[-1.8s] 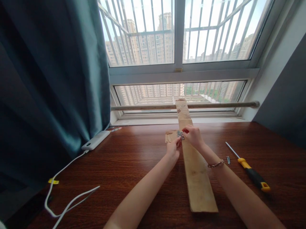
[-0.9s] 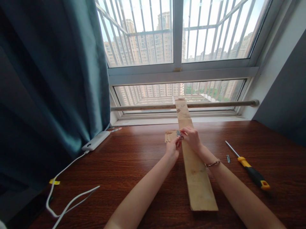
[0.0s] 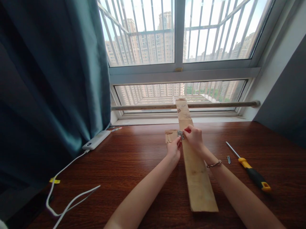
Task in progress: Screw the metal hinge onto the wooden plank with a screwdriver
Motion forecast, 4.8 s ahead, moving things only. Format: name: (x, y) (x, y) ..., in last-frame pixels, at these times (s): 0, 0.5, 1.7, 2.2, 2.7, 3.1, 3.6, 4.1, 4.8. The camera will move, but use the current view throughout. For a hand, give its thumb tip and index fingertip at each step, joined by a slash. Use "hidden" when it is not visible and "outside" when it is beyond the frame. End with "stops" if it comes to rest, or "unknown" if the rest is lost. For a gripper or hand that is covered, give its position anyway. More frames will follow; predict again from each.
yellow and black screwdriver: (250, 170) (250, 170) (250, 170) (249, 168) (248, 167) (239, 164) (173, 135) (161, 141) (160, 138)
small wooden block with metal hinge: (173, 135) (173, 135) (173, 136) (174, 136) (174, 137) (174, 139) (174, 142) (174, 136) (173, 135)
left hand: (181, 137)/(179, 135) (180, 136)/(178, 135) (177, 136)/(178, 135) (176, 136)/(179, 138) (174, 140)/(172, 141) (192, 145)/(197, 137) (169, 131)/(170, 132) (166, 136)/(166, 137) (166, 137)/(165, 135)
right hand: (185, 130)/(185, 132) (183, 131)/(183, 133) (182, 133)/(183, 126) (209, 133)/(209, 127) (244, 167)/(249, 168) (232, 155)/(230, 158) (189, 134)/(185, 133) (181, 144)/(180, 121) (180, 142)/(179, 123)

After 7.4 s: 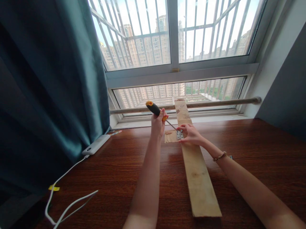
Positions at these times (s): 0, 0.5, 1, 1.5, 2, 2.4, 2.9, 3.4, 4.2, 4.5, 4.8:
yellow and black screwdriver: (160, 114) (163, 114) (165, 113) (166, 112) (168, 114) (168, 113) (170, 115) (168, 110) (172, 111) (172, 111) (174, 112)
left hand: (165, 109)/(163, 113) (170, 110)/(165, 112) (175, 114)/(169, 112) (173, 111)/(168, 111) (176, 116)/(168, 112) (175, 114)/(169, 111) (177, 115)/(170, 114) (174, 110)/(169, 108) (176, 112)/(171, 109) (177, 112)/(172, 109) (180, 113)/(175, 109)

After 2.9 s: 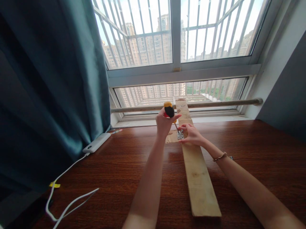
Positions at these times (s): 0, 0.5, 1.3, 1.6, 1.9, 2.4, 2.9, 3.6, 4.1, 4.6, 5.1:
yellow and black screwdriver: (171, 114) (170, 110) (173, 111) (174, 111) (176, 111) stops
left hand: (179, 115)/(171, 113) (176, 110)/(170, 107) (178, 111)/(173, 108) (179, 112)/(174, 109) (181, 113)/(177, 109) (185, 116)/(177, 110) (179, 114)/(173, 106) stops

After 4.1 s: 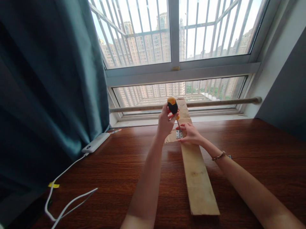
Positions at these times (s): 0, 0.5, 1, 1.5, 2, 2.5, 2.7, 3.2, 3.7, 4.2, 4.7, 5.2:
yellow and black screwdriver: (175, 111) (174, 110) (175, 110) (173, 112) (175, 111) (179, 113) (179, 111) (181, 113) (179, 108) (148, 116) (147, 115) (161, 143)
left hand: (178, 114)/(174, 106) (178, 114)/(173, 105) (179, 114)/(174, 105) (181, 115)/(173, 109) (180, 113)/(176, 108) (184, 118)/(177, 107) (183, 115)/(177, 104) (187, 117)/(180, 111) (181, 112)/(178, 103) (146, 110)/(146, 110) (148, 107)/(146, 108) (166, 137)/(164, 136)
right hand: (179, 140)/(177, 128) (179, 141)/(178, 128) (178, 141)/(178, 129) (178, 141)/(178, 128) (178, 141)/(178, 128) (178, 141)/(178, 128) (178, 140)/(178, 129) (178, 140)/(178, 128) (178, 140)/(179, 129) (179, 141)/(178, 129) (189, 125)/(190, 114) (225, 144)/(228, 147)

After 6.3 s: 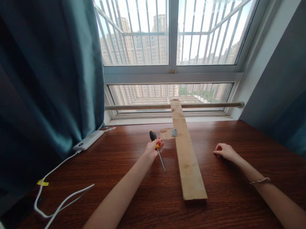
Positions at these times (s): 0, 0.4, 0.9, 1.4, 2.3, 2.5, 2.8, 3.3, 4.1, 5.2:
small metal screw: (212, 144) (210, 140) (176, 131) (175, 133) (173, 133) (173, 134) hidden hidden hidden hidden
small metal screw: (217, 154) (217, 154) (217, 154) (217, 154) (217, 154) (217, 154) (217, 154) (214, 152) (176, 132) (175, 131)
right hand: (214, 152)/(217, 152) (209, 138)/(211, 138) (175, 130)/(177, 131) (174, 133)/(176, 133) (174, 134)/(172, 135) (173, 135)/(173, 134) (196, 131)/(199, 132) (215, 152)/(217, 152) (178, 132)/(176, 131) (175, 136)/(176, 130)

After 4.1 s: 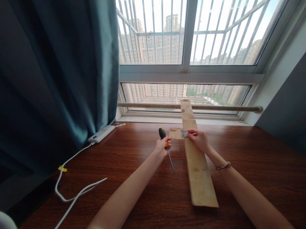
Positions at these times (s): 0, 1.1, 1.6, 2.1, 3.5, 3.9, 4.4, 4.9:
yellow and black screwdriver: (165, 143) (165, 143) (165, 143) (159, 133) (168, 120) (169, 120) (173, 116) (177, 113)
left hand: (171, 138)/(168, 137) (170, 138)/(168, 137) (171, 138)/(168, 136) (164, 126)/(160, 129) (174, 114)/(170, 119) (175, 114)/(171, 119) (181, 113)/(177, 113) (183, 113)/(176, 110)
right hand: (188, 134)/(186, 131) (185, 137)/(186, 131) (183, 140)/(183, 125) (183, 139)/(182, 127) (183, 139)/(184, 128) stops

